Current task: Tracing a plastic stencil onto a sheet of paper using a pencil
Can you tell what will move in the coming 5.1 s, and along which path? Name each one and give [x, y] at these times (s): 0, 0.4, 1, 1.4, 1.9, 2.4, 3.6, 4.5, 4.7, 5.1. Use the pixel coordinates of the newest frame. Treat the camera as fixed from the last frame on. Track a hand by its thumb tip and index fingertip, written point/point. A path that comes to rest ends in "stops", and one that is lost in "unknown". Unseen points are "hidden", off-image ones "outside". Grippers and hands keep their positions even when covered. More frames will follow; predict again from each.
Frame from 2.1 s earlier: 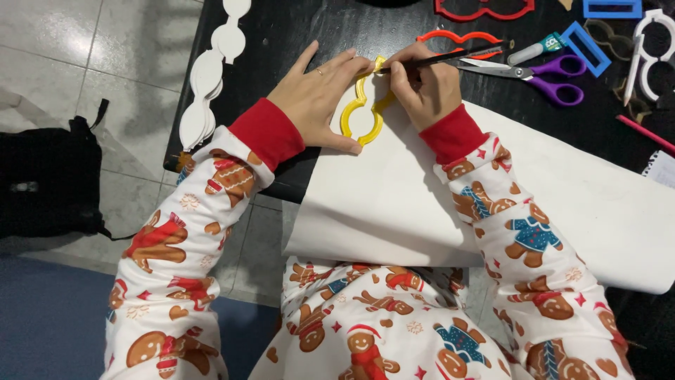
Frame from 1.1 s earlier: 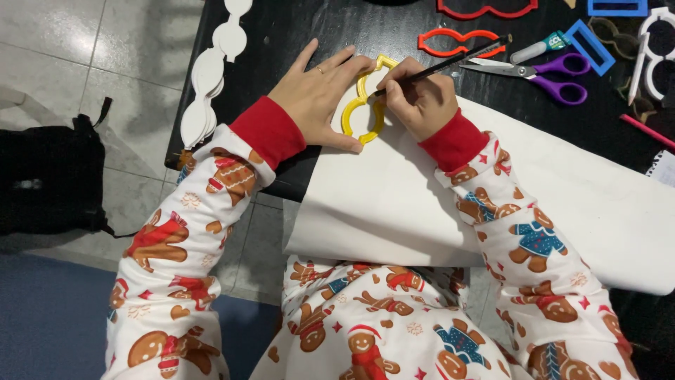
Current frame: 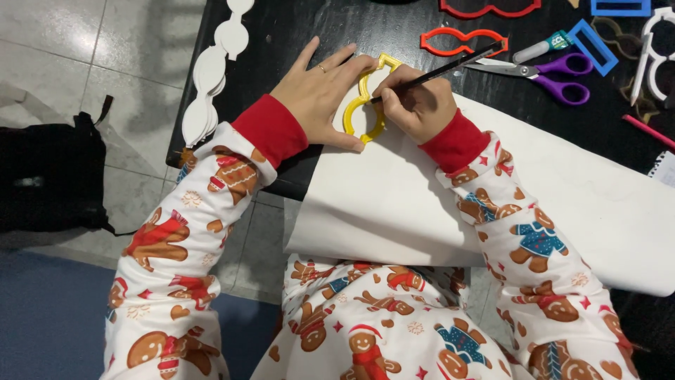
black pencil: [436, 73] [420, 87] [423, 97] [423, 98] [420, 101] [401, 66] [395, 46] [386, 31] [388, 27] [396, 36]
right hand: [385, 91]/[379, 92] [372, 103]/[365, 104] [373, 116]/[365, 120] [375, 118]/[365, 121] [371, 122]/[361, 126] [367, 115]/[366, 121] [376, 98]/[400, 103] [373, 82]/[374, 81] [374, 79]/[371, 79] [380, 75]/[375, 77]

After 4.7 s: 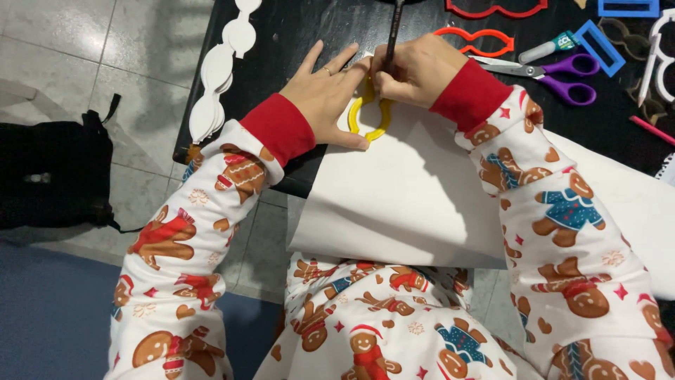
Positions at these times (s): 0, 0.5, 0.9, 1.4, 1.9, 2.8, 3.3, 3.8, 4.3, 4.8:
yellow plastic stencil: [374, 98] [376, 98] [377, 99] [376, 99] [377, 99] [378, 100] [379, 105] [391, 107] [428, 180] [426, 137]
black pencil: [394, 27] [402, 36] [413, 29] [411, 23] [412, 22] [424, 19] [575, 187] [506, 270] [488, 204] [491, 165]
left hand: [369, 149]/[369, 68] [367, 151]/[368, 70] [367, 151]/[375, 63] [367, 151]/[377, 62] [367, 151]/[379, 63] [368, 152]/[378, 64] [371, 154]/[342, 95] [361, 144]/[349, 94] [381, 174]/[390, 138] [367, 155]/[371, 107]
right hand: [380, 79]/[377, 79] [386, 75]/[381, 77] [397, 69]/[390, 70] [399, 58]/[392, 56] [398, 50]/[395, 50] [404, 45]/[402, 47] [524, 154]/[511, 137] [479, 241]/[463, 231] [451, 206]/[468, 168] [459, 162]/[475, 145]

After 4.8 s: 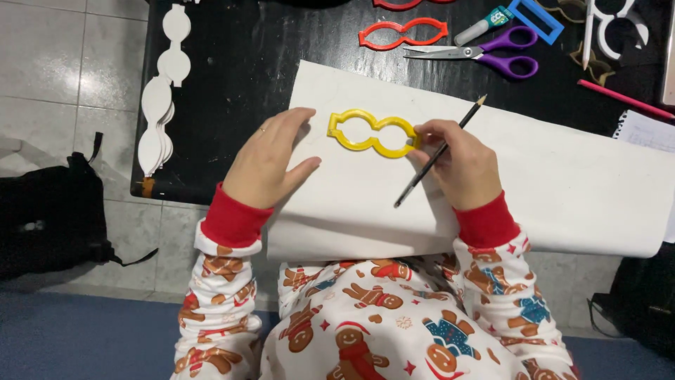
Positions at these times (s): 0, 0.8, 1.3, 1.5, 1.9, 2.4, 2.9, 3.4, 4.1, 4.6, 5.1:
yellow plastic stencil: [374, 133] [368, 116] [368, 118] [368, 119] [364, 119] stops
black pencil: [440, 151] [434, 134] [433, 136] [434, 137] [429, 136] stops
left hand: [317, 159]/[311, 112] [344, 131]/[334, 96] [343, 135]/[334, 100] [343, 134]/[333, 100] [339, 133]/[330, 98] stops
right hand: [410, 152]/[421, 134] [407, 136]/[422, 120] [407, 137]/[421, 124] [407, 138]/[422, 124] [403, 138]/[417, 123] stops

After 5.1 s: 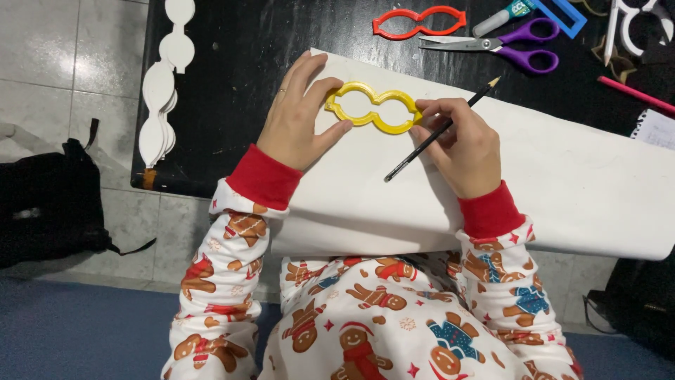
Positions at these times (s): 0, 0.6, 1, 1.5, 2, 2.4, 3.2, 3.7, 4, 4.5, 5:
black pencil: [442, 129] [441, 129] [441, 130] [470, 90] [413, 87] [407, 94] [408, 93] [430, 52] [432, 52] [451, 67] [470, 61]
left hand: [349, 121]/[339, 86] [354, 122]/[345, 89] [356, 123]/[360, 86] stops
right hand: [416, 128]/[430, 117] [417, 129]/[430, 118] [419, 129]/[428, 115] [406, 89]/[400, 83] [363, 90]/[363, 88] [360, 93]/[363, 93] [360, 97]/[360, 100] [384, 87]/[384, 94] [391, 82]/[388, 94] [399, 92]/[397, 98] [422, 96]/[417, 110]

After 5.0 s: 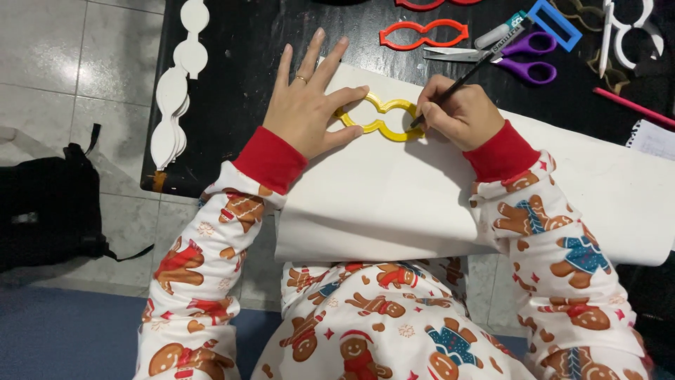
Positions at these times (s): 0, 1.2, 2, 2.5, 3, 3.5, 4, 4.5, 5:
yellow plastic stencil: [380, 117] [378, 115] [377, 116] [380, 118] [381, 117] [381, 118] [384, 119] [388, 116] [418, 122]
black pencil: [472, 72] [429, 98] [418, 113] [431, 139] [463, 106] [474, 135] [483, 180] [473, 174] [476, 139]
left hand: [364, 131]/[364, 94] [365, 130]/[365, 97] [363, 131]/[365, 96] [365, 131]/[365, 96] [364, 132]/[365, 95] [364, 132]/[365, 95] [363, 131]/[364, 91] [387, 236]/[393, 200] [387, 232]/[394, 198]
right hand: [426, 104]/[421, 118] [383, 103]/[382, 102] [379, 102]/[379, 104] [395, 120]/[396, 122] [415, 104]/[413, 103] [433, 121]/[433, 121] [465, 149]/[454, 146] [443, 162]/[452, 155] [447, 141]/[469, 139]

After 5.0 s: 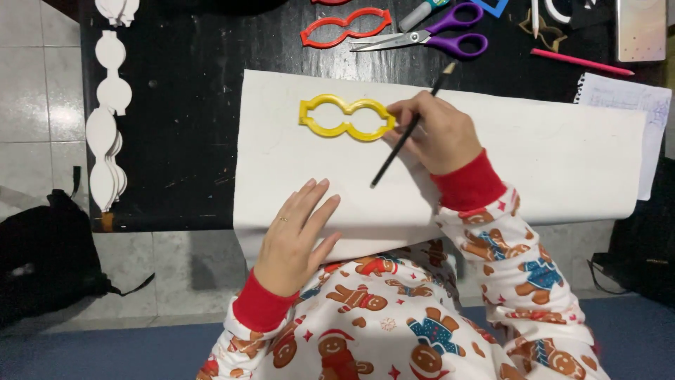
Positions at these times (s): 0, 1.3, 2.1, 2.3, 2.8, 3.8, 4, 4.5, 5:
yellow plastic stencil: [347, 118] [392, 121] [394, 121] [394, 121] [393, 121] [391, 125] [390, 124] [382, 127] [381, 128]
black pencil: [413, 123] [461, 137] [464, 137] [466, 136] [466, 138] [500, 90] [463, 88] [427, 113] [421, 116]
left hand: [341, 232]/[340, 198] [368, 139]/[365, 102] [369, 137]/[364, 104] [368, 136]/[364, 105] [370, 136]/[364, 109] [371, 143]/[378, 105] [370, 143]/[377, 106] [370, 140]/[378, 106] [366, 138]/[376, 109]
right hand: [387, 131]/[406, 126] [432, 138]/[461, 130] [434, 136]/[463, 130] [434, 137]/[466, 129] [436, 137]/[465, 133] [437, 89]/[428, 82] [411, 95]/[397, 97] [381, 114]/[374, 114] [375, 117]/[369, 113]

